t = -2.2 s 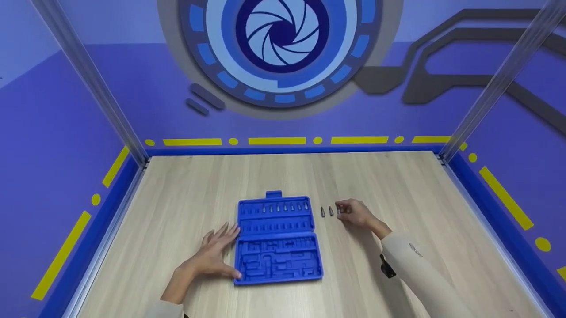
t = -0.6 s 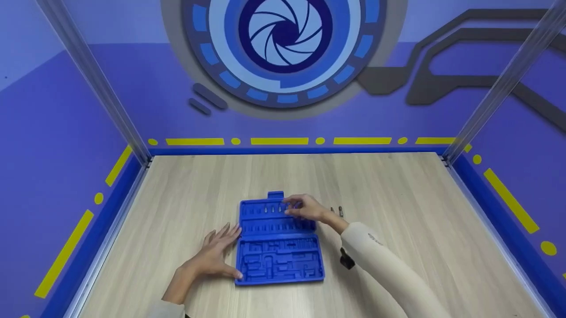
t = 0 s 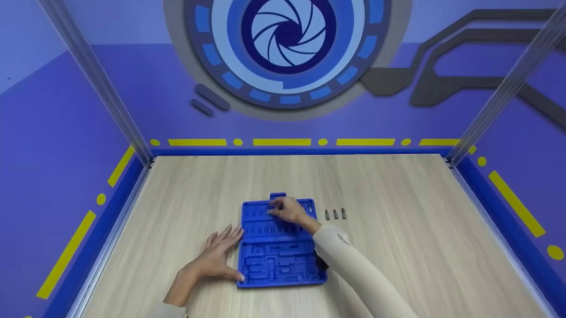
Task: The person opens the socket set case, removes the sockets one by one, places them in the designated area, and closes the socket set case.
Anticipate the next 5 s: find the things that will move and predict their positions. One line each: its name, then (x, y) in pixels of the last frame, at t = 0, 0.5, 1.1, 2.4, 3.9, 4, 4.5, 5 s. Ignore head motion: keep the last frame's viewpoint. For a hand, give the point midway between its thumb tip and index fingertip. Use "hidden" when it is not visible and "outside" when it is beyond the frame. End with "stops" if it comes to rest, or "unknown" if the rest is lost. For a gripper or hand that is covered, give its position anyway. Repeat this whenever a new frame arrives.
small metal bit socket: (269, 212) (268, 211) (269, 207) (292, 204) (350, 204) (352, 206) (353, 213) (352, 215)
right hand: (273, 211) (271, 211) (270, 211) (294, 206) (353, 206) (353, 208) (354, 215) (352, 216)

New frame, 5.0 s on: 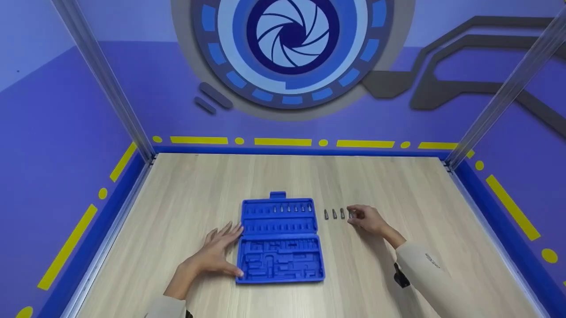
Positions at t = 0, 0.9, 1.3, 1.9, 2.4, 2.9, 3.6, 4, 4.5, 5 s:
small metal bit socket: (275, 209) (275, 209) (275, 209) (275, 209) (276, 208) (276, 208) (276, 208) (278, 209) (299, 207) (320, 204)
right hand: (351, 216) (347, 210) (322, 208) (284, 209) (278, 210) (277, 211) (277, 212) (280, 212) (299, 207) (321, 207)

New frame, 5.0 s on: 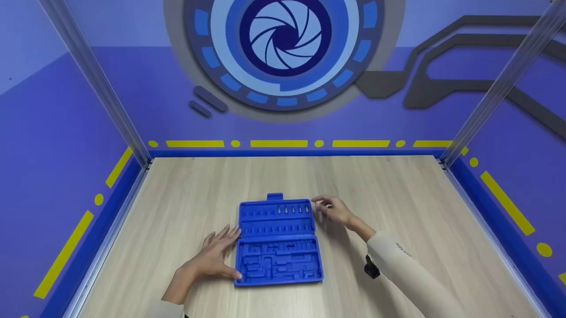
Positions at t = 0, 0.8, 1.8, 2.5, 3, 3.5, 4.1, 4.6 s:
small metal bit socket: (317, 205) (349, 206) (354, 214) stops
right hand: (318, 207) (349, 209) (355, 216) (356, 216) (355, 208) (324, 206) (288, 209) (283, 210)

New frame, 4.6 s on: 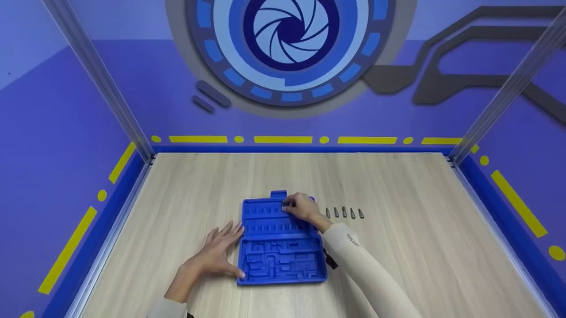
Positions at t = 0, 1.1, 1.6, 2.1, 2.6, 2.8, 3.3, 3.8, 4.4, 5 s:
small metal bit socket: (284, 207) (283, 206) (289, 204) (303, 200) (327, 200) (338, 199) (357, 199) (366, 204) (370, 213) (370, 214)
right hand: (287, 208) (285, 210) (291, 207) (307, 201) (329, 201) (341, 202) (359, 202) (368, 207) (370, 216) (372, 213)

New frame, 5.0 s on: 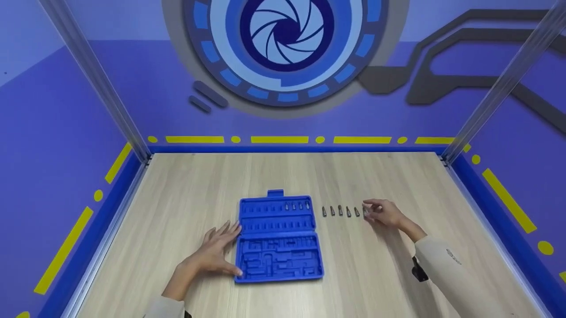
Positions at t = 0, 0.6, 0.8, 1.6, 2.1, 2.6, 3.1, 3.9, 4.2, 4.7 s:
small metal bit socket: (287, 207) (287, 207) (287, 207) (287, 207) (288, 206) (287, 205) (286, 205) (297, 203) (313, 197) (343, 196)
right hand: (368, 211) (344, 204) (331, 204) (293, 208) (290, 206) (290, 208) (289, 210) (301, 207) (315, 201) (345, 199)

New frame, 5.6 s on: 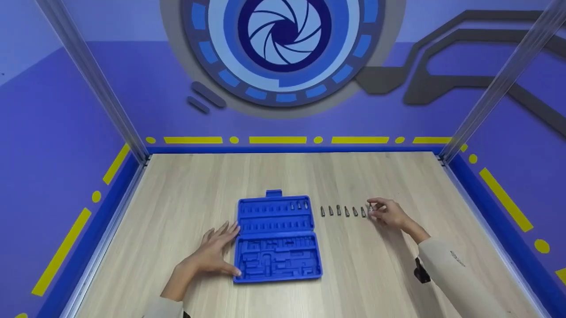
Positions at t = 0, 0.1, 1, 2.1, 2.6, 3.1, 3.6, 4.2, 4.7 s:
right hand: (372, 210) (371, 212) (372, 210) (313, 210) (299, 208) (295, 207) (294, 207) (296, 209) (305, 201)

